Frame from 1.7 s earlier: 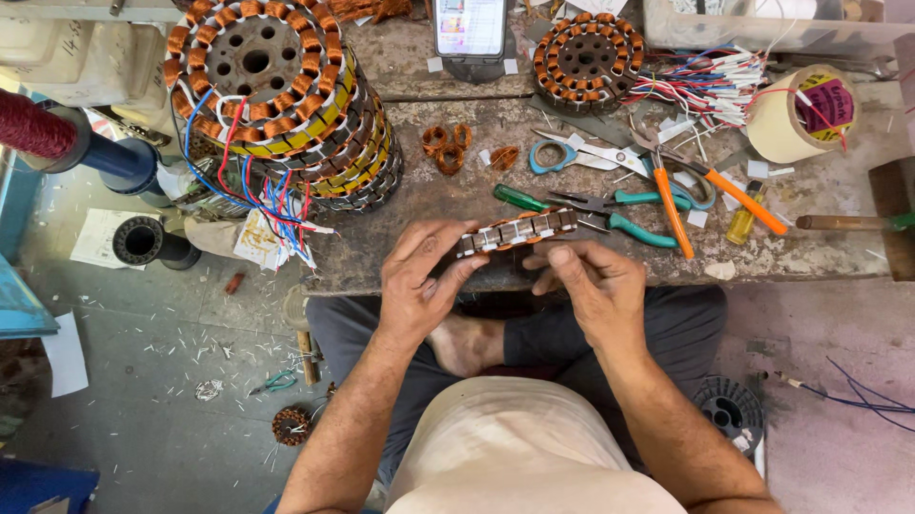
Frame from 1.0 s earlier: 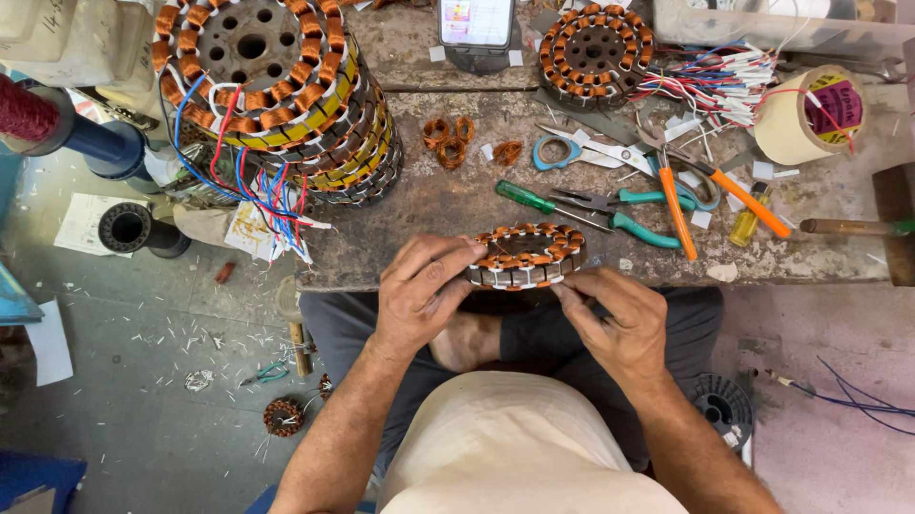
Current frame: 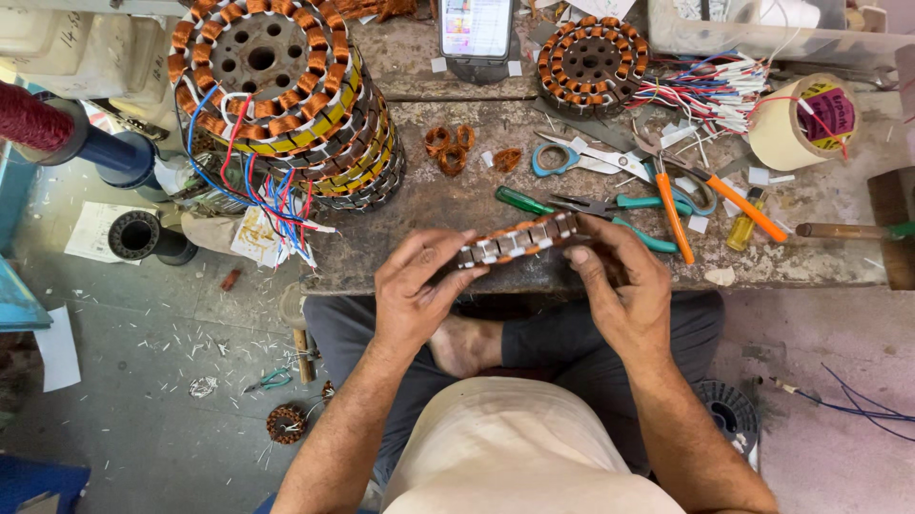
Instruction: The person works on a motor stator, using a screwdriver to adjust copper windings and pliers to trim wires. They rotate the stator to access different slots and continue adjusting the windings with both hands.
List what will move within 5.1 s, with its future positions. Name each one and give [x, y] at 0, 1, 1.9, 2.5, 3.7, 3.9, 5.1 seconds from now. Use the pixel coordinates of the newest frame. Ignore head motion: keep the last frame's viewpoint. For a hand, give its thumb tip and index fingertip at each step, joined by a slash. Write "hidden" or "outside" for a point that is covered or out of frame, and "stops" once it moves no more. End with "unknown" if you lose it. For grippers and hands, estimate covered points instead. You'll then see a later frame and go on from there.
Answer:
copper-wound motor stator: [516, 240] [522, 257] [502, 216] [497, 216] [489, 200] [487, 203] [514, 251]
left hand: [481, 274]/[470, 233] [470, 285]/[477, 256] [473, 255]/[455, 217] [470, 252]/[450, 213] [464, 249]/[439, 204] [463, 249]/[438, 205] [459, 272]/[470, 248]
right hand: [577, 251]/[585, 221] [579, 258]/[586, 226] [566, 233]/[573, 209] [532, 246]/[540, 238] [555, 237]/[572, 203] [560, 233]/[572, 197] [546, 297]/[541, 281]

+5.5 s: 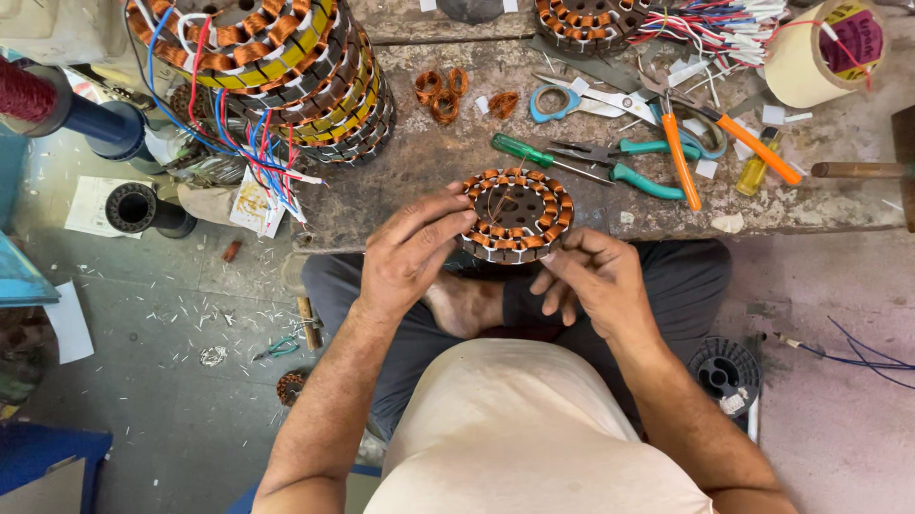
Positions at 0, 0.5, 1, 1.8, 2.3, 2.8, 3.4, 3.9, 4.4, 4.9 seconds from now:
copper-wound motor stator: [513, 214] [514, 214] [511, 197] stops
left hand: [459, 237]/[470, 214] [465, 237]/[475, 221] [452, 231]/[471, 207] [499, 239]/[491, 226] [482, 225]/[474, 215] [493, 243]/[485, 212] [471, 235]/[463, 223] [456, 269]/[455, 261] [506, 228]/[489, 210] [497, 216]/[491, 206]
right hand: [548, 250]/[547, 254] [581, 246]/[584, 239] [553, 238]/[565, 216] [545, 232]/[547, 212] [513, 236]/[514, 211] [502, 244]/[504, 216] [521, 200]/[528, 189] [526, 185]/[529, 182] [537, 186]/[543, 180] [540, 191]/[546, 184]

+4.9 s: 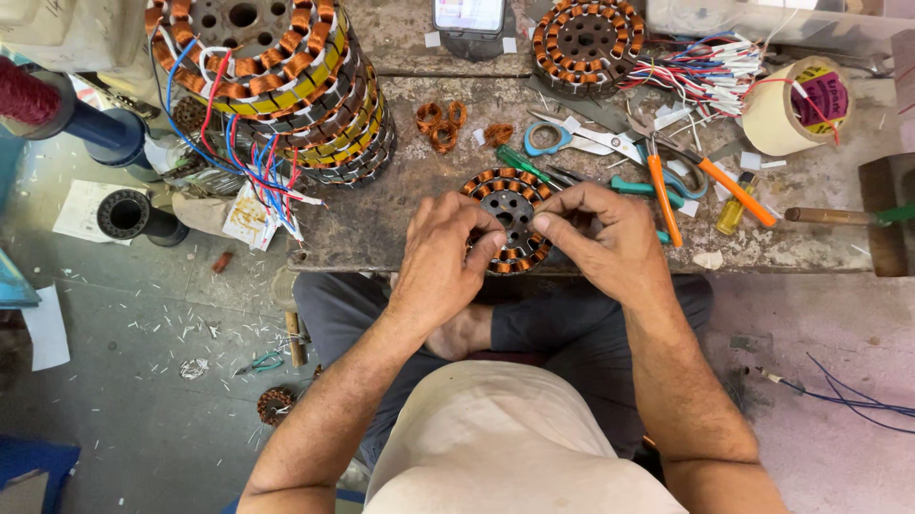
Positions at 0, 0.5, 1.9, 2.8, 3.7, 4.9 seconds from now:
yellow lighter: [735, 204] [735, 204] [735, 204] [735, 204] [745, 253] [582, 285]
left hand: [500, 241]/[495, 232] [514, 217]/[517, 211] [534, 242]/[535, 233] [533, 252]/[532, 243] [534, 251]/[533, 238] [540, 259]/[545, 246]
right hand: [542, 221]/[547, 214] [527, 215]/[532, 210] [553, 242]/[564, 229] [558, 251]/[566, 241] [735, 274]/[758, 235] [554, 280]/[575, 295]

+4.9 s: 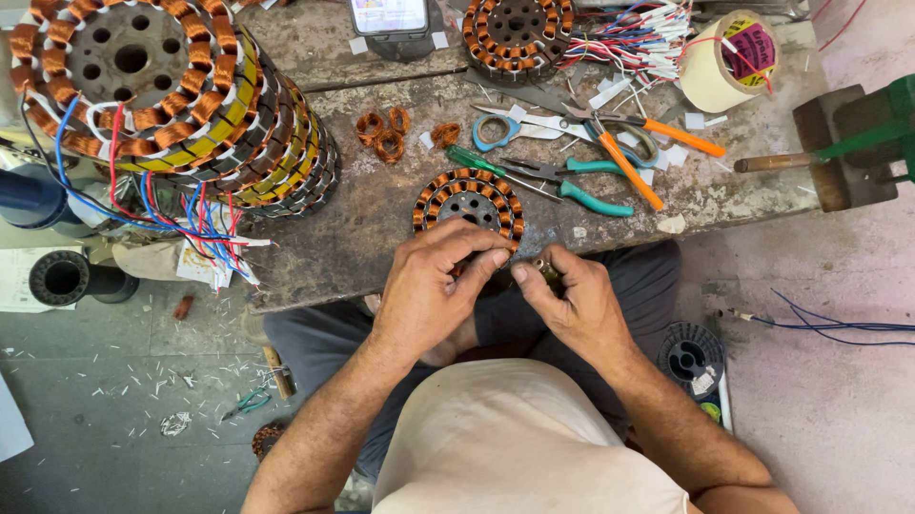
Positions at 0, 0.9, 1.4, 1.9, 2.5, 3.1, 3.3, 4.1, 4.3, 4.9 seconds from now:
yellow lighter: [548, 274] [541, 276] [541, 277] [545, 277] [669, 232] [684, 201] [692, 197] stops
right hand: [519, 273]/[543, 284] [513, 279]/[533, 277] [514, 280]/[541, 284] [516, 281]/[523, 264] [622, 234]/[638, 210] [657, 192]/[671, 168] [549, 269]/[553, 242] [537, 258]/[548, 246] [523, 257]/[531, 252] [518, 261]/[528, 255]

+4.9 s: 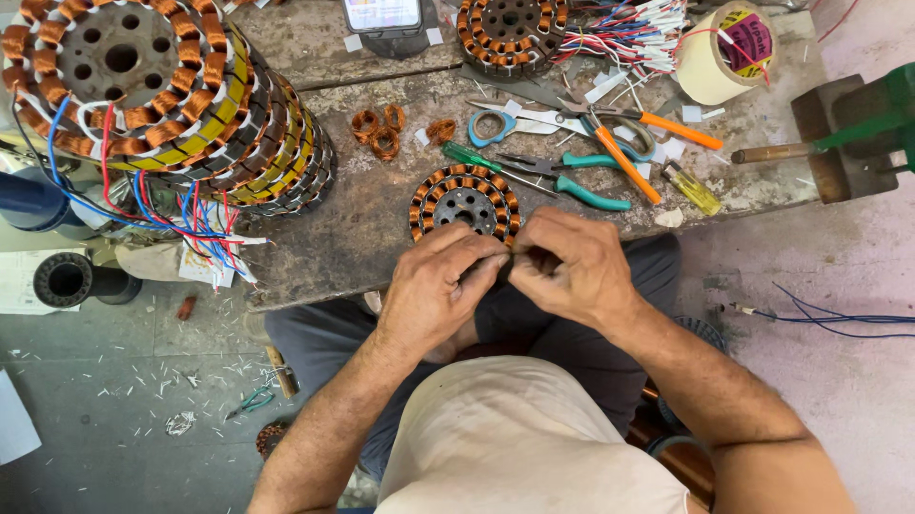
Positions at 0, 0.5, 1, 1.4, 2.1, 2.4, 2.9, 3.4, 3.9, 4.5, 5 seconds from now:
right hand: [517, 258]/[527, 251] [520, 258]/[530, 256] [521, 262]/[529, 254] [536, 252]/[548, 244] [530, 261]/[540, 250] [524, 270]/[533, 256] [512, 277]/[522, 246] [521, 263]/[524, 258] [507, 277]/[512, 263] [525, 254]/[518, 273] [516, 260]/[510, 264]

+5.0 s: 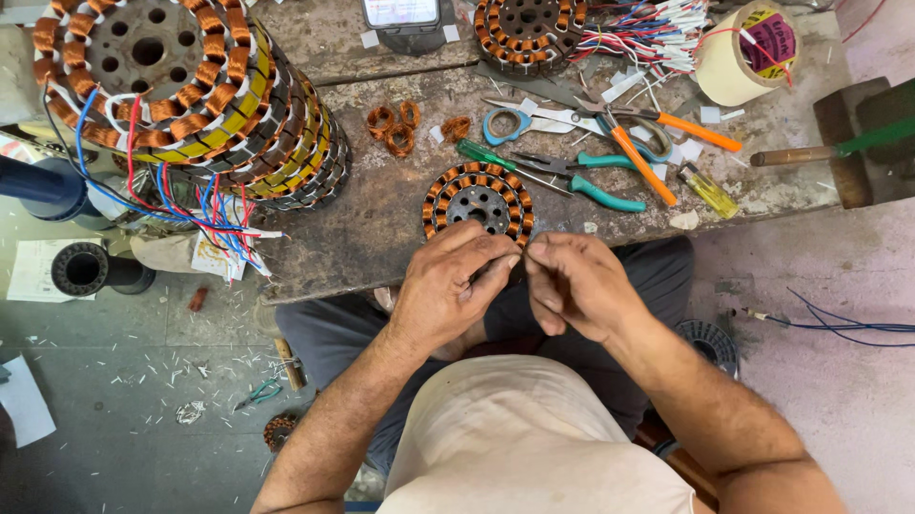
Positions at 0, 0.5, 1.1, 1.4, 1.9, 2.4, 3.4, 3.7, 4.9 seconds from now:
copper-wound motor stator: [478, 211] [478, 211] [478, 211] [478, 211] [478, 211] [478, 211] [517, 212] [505, 173] [491, 167]
left hand: [513, 264]/[511, 251] [515, 264]/[511, 251] [513, 265]/[511, 253] [512, 263]/[510, 251] [513, 265]/[508, 250] [483, 264]/[483, 224] [462, 244]/[457, 209] [445, 192]/[448, 172] [432, 193]/[430, 160]
right hand: [529, 259]/[523, 263] [534, 258]/[531, 268] [533, 248]/[529, 272] [529, 270]/[545, 251] [545, 260]/[545, 261] [561, 237]/[563, 264] [567, 227]/[583, 198] [566, 165]/[572, 138] [534, 189]/[555, 143]

